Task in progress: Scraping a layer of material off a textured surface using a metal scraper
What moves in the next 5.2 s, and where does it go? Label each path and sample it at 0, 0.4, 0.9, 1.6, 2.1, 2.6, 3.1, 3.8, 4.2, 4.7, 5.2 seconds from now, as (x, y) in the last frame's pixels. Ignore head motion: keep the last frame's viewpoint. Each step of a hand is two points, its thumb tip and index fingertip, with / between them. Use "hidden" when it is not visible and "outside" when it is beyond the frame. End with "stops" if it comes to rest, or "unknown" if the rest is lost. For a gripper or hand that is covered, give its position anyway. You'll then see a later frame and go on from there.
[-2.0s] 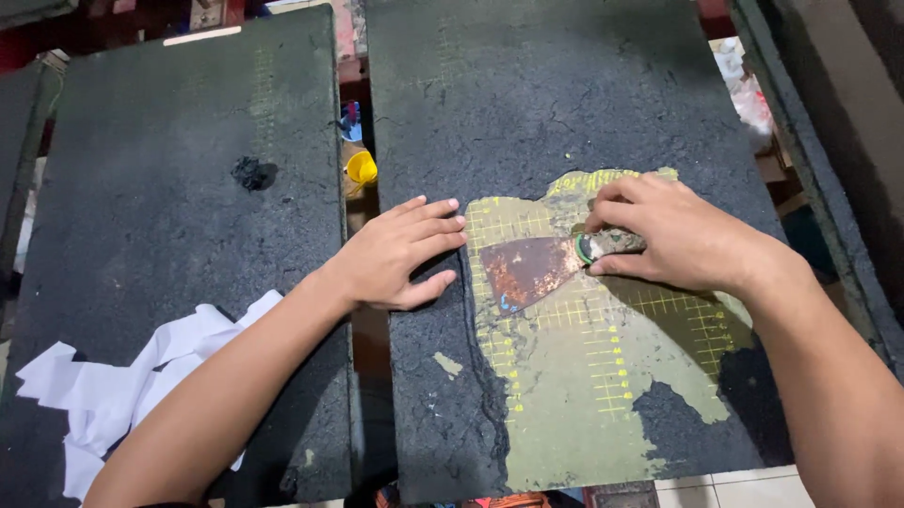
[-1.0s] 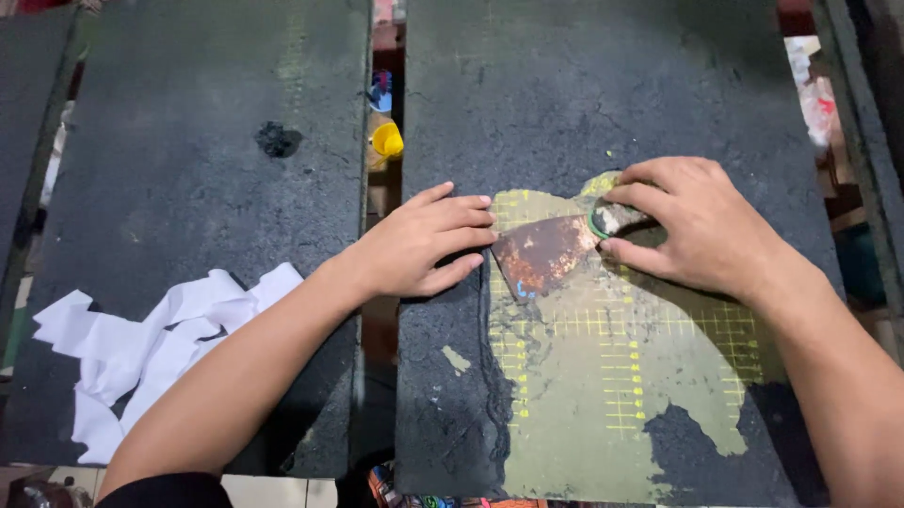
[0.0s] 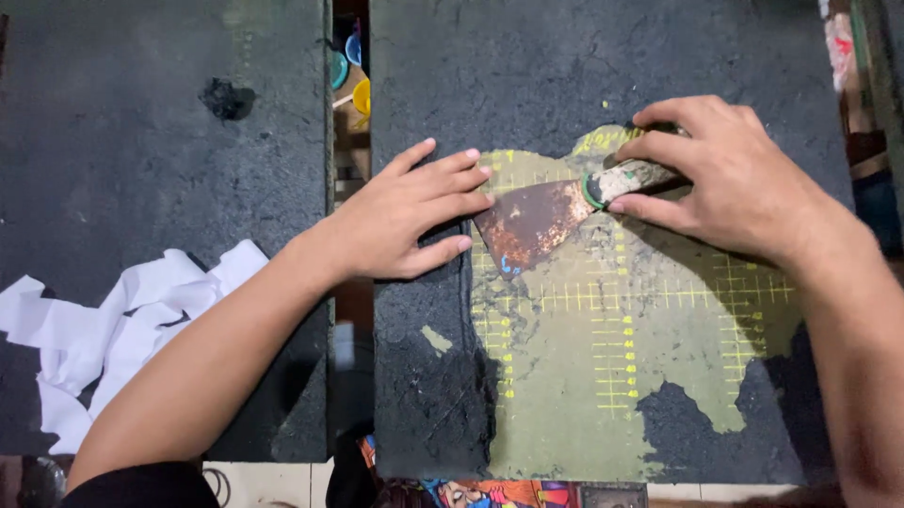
rusty metal scraper with paint-crusted handle: (579, 196) (595, 235) (592, 233) (591, 234) (599, 198) (600, 179) (596, 180) (603, 185) (606, 204) (591, 183) (593, 158)
left hand: (465, 243)/(491, 202) (477, 270)/(482, 257) (478, 278)/(471, 264) (477, 264)/(466, 259) (446, 205)/(466, 167) (497, 168)/(450, 176) (475, 151)/(447, 168) (483, 155)/(442, 167) (481, 161)/(453, 167) (474, 153)/(449, 162) (472, 151)/(445, 168)
right hand: (624, 212)/(624, 160) (645, 245)/(627, 209) (636, 252)/(629, 212) (623, 259)/(630, 210) (625, 227)/(648, 179) (635, 204)/(647, 164) (630, 205)/(646, 164) (644, 212)/(653, 179) (647, 236)/(648, 190) (626, 217)/(630, 174) (628, 199)/(610, 135)

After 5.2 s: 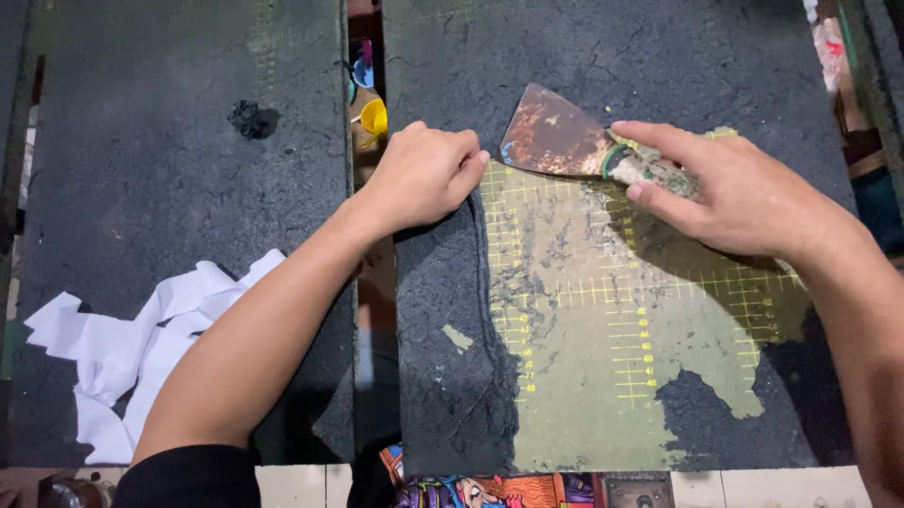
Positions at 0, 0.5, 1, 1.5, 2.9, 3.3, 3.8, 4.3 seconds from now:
rusty metal scraper with paint-crusted handle: (600, 157) (606, 155) (601, 164) (586, 184) (582, 192) (589, 196) (585, 199) (591, 209)
right hand: (636, 192)/(615, 134) (642, 189)/(647, 156) (637, 202)/(612, 141) (609, 221)/(615, 188) (587, 199)/(582, 139) (592, 211)/(587, 143) (588, 214)/(591, 149) (598, 222)/(590, 173)

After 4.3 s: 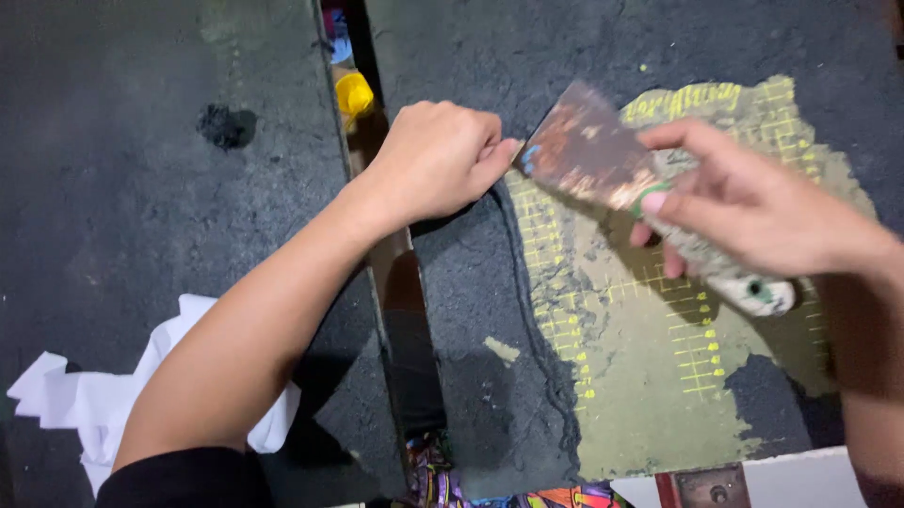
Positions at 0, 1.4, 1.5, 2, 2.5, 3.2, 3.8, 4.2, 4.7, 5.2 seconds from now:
rusty metal scraper with paint-crusted handle: (638, 190) (625, 184) (619, 187) (623, 204) (616, 193) (617, 189) (623, 196) (618, 191) (656, 196) (653, 194)
left hand: (510, 142)/(470, 164) (500, 135)/(466, 163) (499, 136)/(466, 162) (501, 135)/(468, 159) (501, 136)/(468, 156) (499, 135)/(464, 156) (498, 137)/(468, 158) (504, 136)/(470, 154) (505, 87)/(458, 110) (523, 135)/(487, 140)
right hand: (651, 206)/(632, 148) (623, 205)/(621, 109) (615, 204)/(609, 108) (624, 216)/(611, 121) (622, 211)/(617, 115) (617, 206)/(614, 112) (627, 217)/(618, 123) (620, 206)/(621, 116) (662, 216)/(641, 125) (655, 205)/(643, 112)

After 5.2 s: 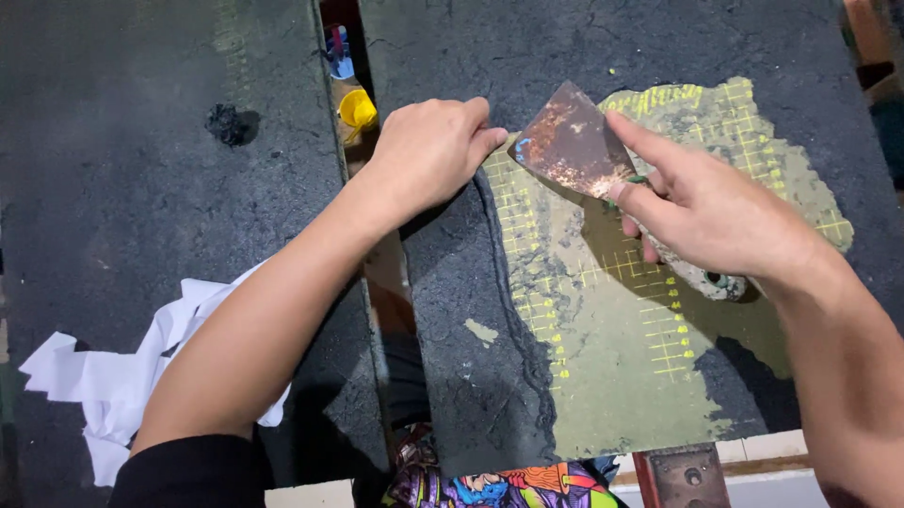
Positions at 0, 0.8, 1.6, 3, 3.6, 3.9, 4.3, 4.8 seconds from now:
rusty metal scraper with paint-crusted handle: (619, 182) (589, 199) (580, 184) (578, 189) (595, 205) (599, 208) (592, 204) (632, 187)
left hand: (503, 133)/(470, 138) (494, 125)/(462, 137) (494, 126)/(462, 143) (489, 128)/(458, 142) (486, 127)/(450, 143) (486, 129)/(452, 142) (490, 127)/(456, 143) (471, 189)/(509, 170)
right hand: (619, 191)/(608, 108) (584, 207)/(590, 98) (580, 188)/(573, 100) (576, 187)/(574, 102) (576, 198)/(571, 116) (575, 203)/(570, 120) (583, 214)/(564, 124) (626, 189)/(612, 89)

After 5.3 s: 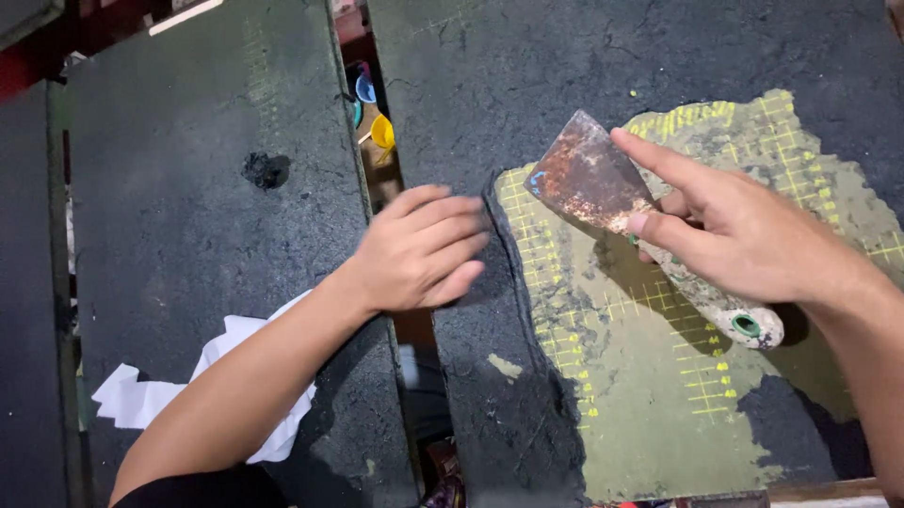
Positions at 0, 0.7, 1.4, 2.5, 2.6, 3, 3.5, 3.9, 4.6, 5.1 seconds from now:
rusty metal scraper with paint-crusted handle: (640, 219) (638, 237) (619, 237) (615, 237) (628, 251) (619, 243) (644, 270) (653, 269) (653, 279) (619, 277)
left hand: (486, 268)/(493, 237) (499, 286)/(521, 245) (498, 276)/(512, 249) (483, 268)/(498, 256) (480, 268)/(498, 255) (478, 270)/(496, 256) (478, 269)/(494, 257) (484, 330)/(530, 260) (497, 332)/(529, 278) (502, 326)/(521, 282)
right hand: (631, 222)/(615, 127) (627, 239)/(607, 136) (613, 230)/(595, 145) (608, 231)/(587, 146) (615, 242)/(587, 161) (607, 240)/(581, 159) (635, 266)/(597, 185) (651, 265)/(625, 172) (653, 285)/(627, 187) (620, 279)/(596, 196)

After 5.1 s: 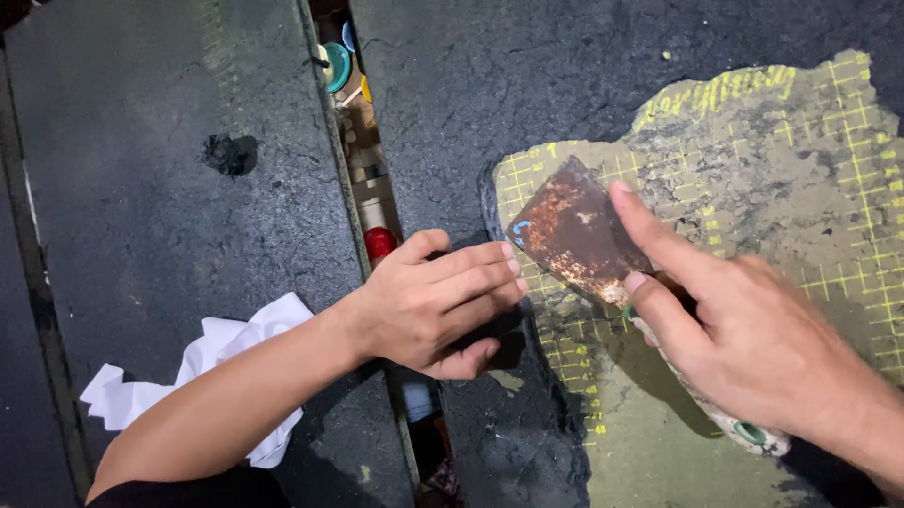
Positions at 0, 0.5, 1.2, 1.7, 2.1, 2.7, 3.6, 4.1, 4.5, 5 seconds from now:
rusty metal scraper with paint-crusted handle: (633, 284) (638, 289) (623, 285) (636, 293) (679, 292) (672, 314) (698, 300) (669, 330) (643, 328) (645, 331)
left hand: (498, 342)/(520, 290) (496, 341)/(517, 290) (496, 340)/(508, 295) (496, 337)/(502, 297) (492, 351)/(515, 317) (518, 419)/(533, 325) (511, 413)/(543, 346) (508, 410)/(523, 354) (508, 387)/(521, 352) (504, 386)/(518, 353)
right hand: (635, 287)/(609, 185) (629, 295)/(604, 186) (633, 282)/(611, 174) (632, 297)/(603, 193) (684, 283)/(640, 188) (655, 314)/(612, 215) (689, 299)/(695, 252) (647, 318)/(628, 222) (624, 305)/(605, 196) (635, 326)/(593, 217)

